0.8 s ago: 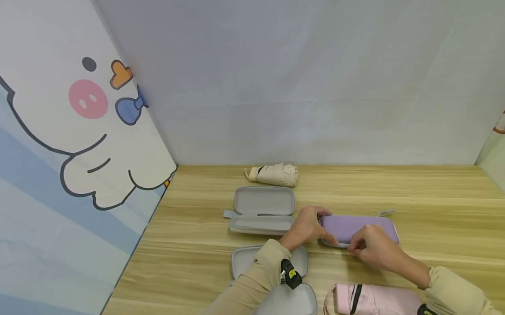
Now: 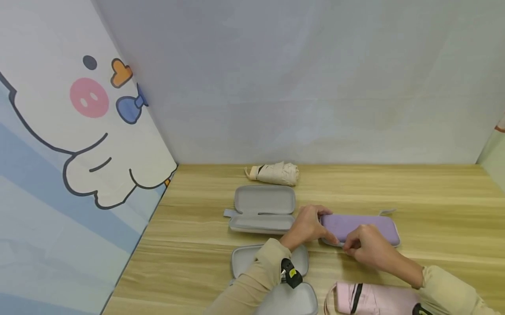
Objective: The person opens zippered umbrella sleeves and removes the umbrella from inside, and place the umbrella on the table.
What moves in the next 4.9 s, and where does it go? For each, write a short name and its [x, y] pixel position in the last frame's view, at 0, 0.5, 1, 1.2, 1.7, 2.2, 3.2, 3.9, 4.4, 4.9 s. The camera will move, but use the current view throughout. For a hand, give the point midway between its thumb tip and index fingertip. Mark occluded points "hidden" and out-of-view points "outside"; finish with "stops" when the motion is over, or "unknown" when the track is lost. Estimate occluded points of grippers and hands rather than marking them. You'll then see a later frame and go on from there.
purple zippered umbrella case: [359, 231] [359, 231] [359, 230] [359, 230] [359, 227] [358, 225] [352, 218] [352, 218] [351, 218] [348, 216]

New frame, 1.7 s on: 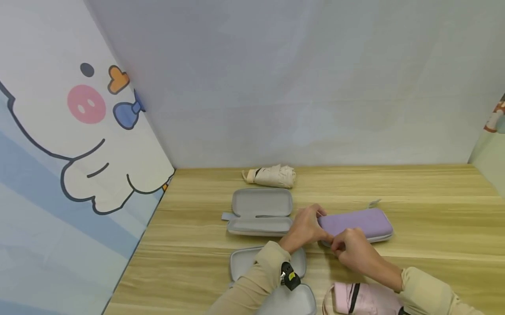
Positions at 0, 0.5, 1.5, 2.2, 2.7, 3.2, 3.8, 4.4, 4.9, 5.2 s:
purple zippered umbrella case: [355, 227] [354, 226] [348, 219] [349, 219] [348, 219] [345, 217] [341, 217] stops
left hand: [322, 223] [322, 223] [324, 225] [330, 227] [330, 227] [331, 225] stops

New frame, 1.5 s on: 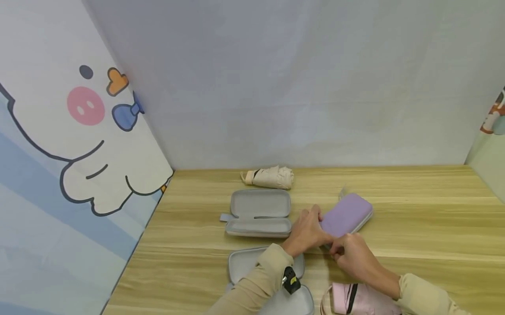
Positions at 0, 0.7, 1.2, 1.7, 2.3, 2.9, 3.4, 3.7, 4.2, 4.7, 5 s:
purple zippered umbrella case: [346, 220] [347, 220] [346, 220] [342, 218] [339, 218] stops
left hand: [322, 226] [328, 228] [328, 228] [329, 226] [330, 226] [333, 227] [332, 226] [332, 226] [334, 229] stops

